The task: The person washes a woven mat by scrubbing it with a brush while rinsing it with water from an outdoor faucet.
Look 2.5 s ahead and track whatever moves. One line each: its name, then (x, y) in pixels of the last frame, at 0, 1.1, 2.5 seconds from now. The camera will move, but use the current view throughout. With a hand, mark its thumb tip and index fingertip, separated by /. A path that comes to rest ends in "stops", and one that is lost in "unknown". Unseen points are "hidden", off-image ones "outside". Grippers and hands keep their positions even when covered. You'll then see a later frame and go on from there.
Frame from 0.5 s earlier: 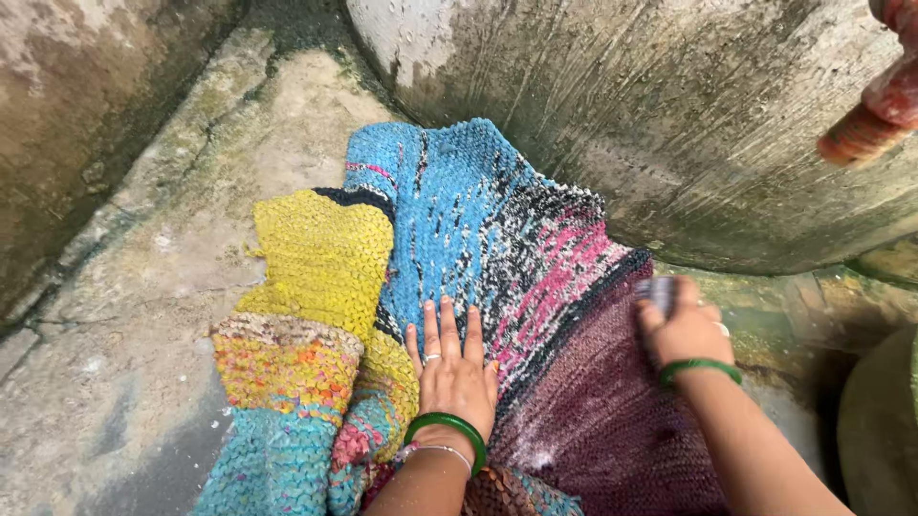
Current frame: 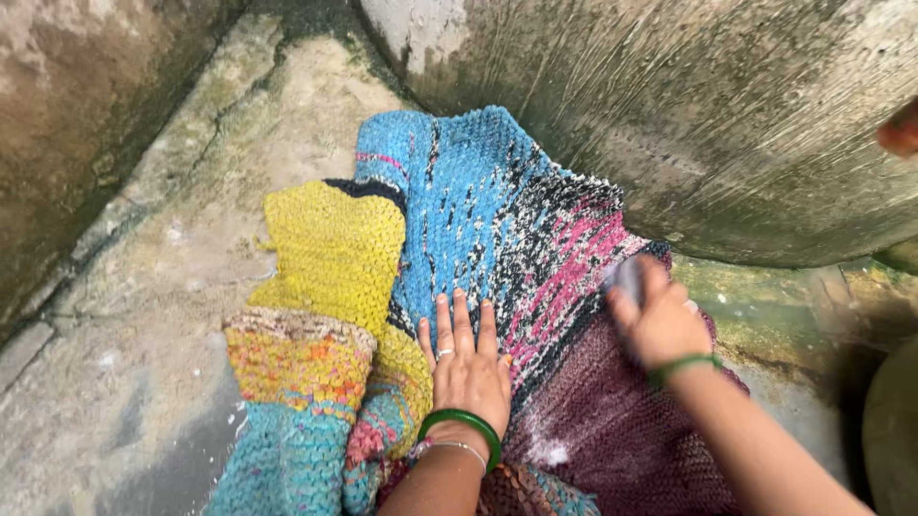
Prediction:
small blue-grey scrub brush: (628, 281) (643, 350) (657, 302)
right hand: (612, 287)/(643, 256) (631, 369)/(656, 327) (637, 307)/(682, 286)

